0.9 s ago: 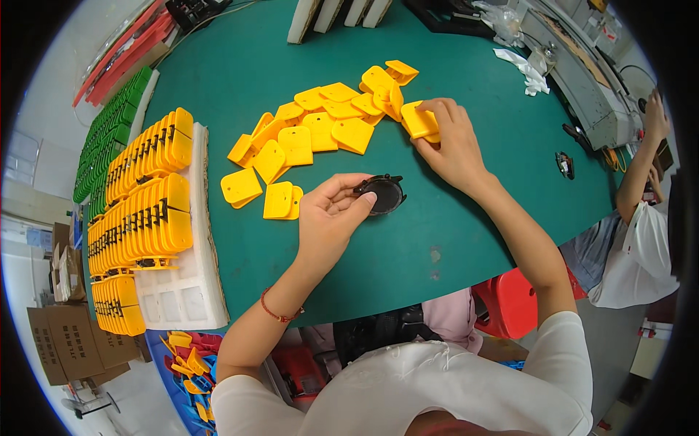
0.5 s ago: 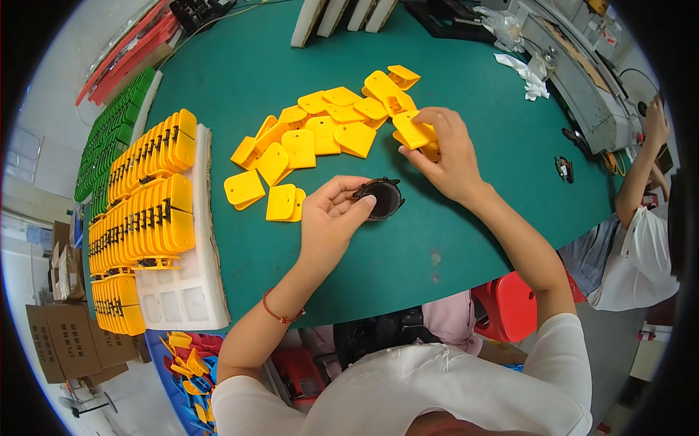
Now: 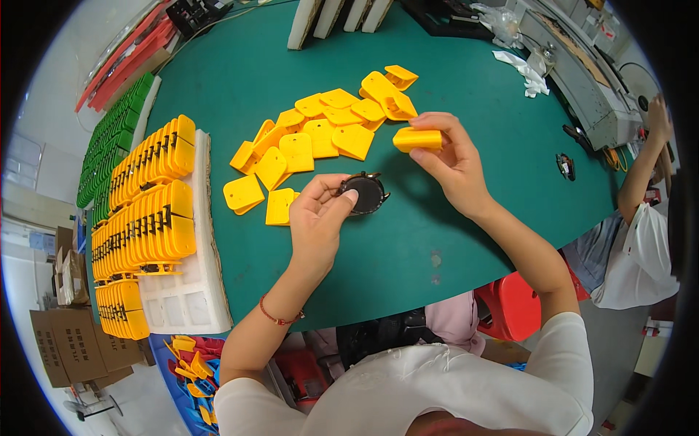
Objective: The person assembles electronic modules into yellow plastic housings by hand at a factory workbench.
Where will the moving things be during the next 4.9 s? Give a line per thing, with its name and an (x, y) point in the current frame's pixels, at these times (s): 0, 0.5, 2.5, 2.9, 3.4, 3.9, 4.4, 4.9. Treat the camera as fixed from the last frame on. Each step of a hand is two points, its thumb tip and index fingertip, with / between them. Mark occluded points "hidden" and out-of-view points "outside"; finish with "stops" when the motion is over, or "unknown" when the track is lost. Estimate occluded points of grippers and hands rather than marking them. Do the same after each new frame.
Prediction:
black round watch module: (364, 194) (348, 171) (385, 210) (383, 210) (212, 247) hidden hidden hidden
yellow plastic clip housing: (418, 140) (399, 160) (371, 228) (370, 228) (206, 260) hidden hidden hidden
yellow plastic clip housing: (425, 142) (425, 142) (418, 197) (409, 200) (217, 254) (123, 303) hidden hidden
left hand: (353, 195)/(353, 181) (342, 183)/(329, 168) (383, 213)/(370, 189) (384, 213)/(374, 191) (228, 257)/(204, 240) (139, 306)/(124, 307) (142, 274)/(109, 241) (529, 181)/(550, 149)
right hand: (416, 157)/(419, 123) (417, 163)/(419, 142) (409, 163)/(417, 193) (408, 164)/(410, 192) (433, 143)/(400, 171) (413, 155)/(398, 172) (389, 170)/(381, 180) (366, 173)/(362, 170)

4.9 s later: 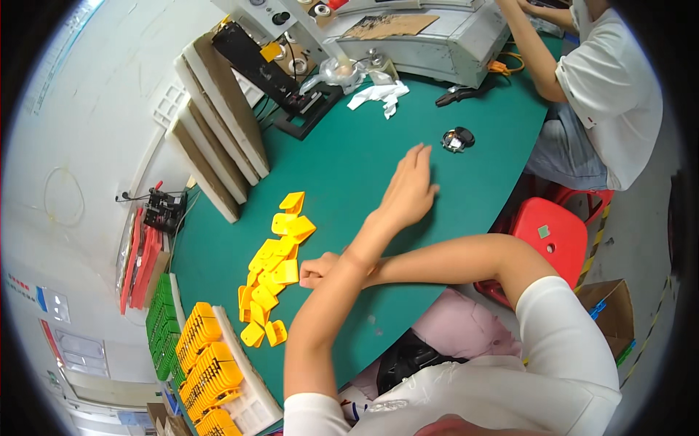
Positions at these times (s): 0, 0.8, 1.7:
black round watch module with open cover: (458, 140) (306, 228) (305, 288)
left hand: (433, 188)/(427, 148) (314, 242)/(300, 212) (304, 298)/(304, 277)
right hand: (303, 286)/(306, 282) (322, 256)/(313, 250) (317, 277)/(323, 271)

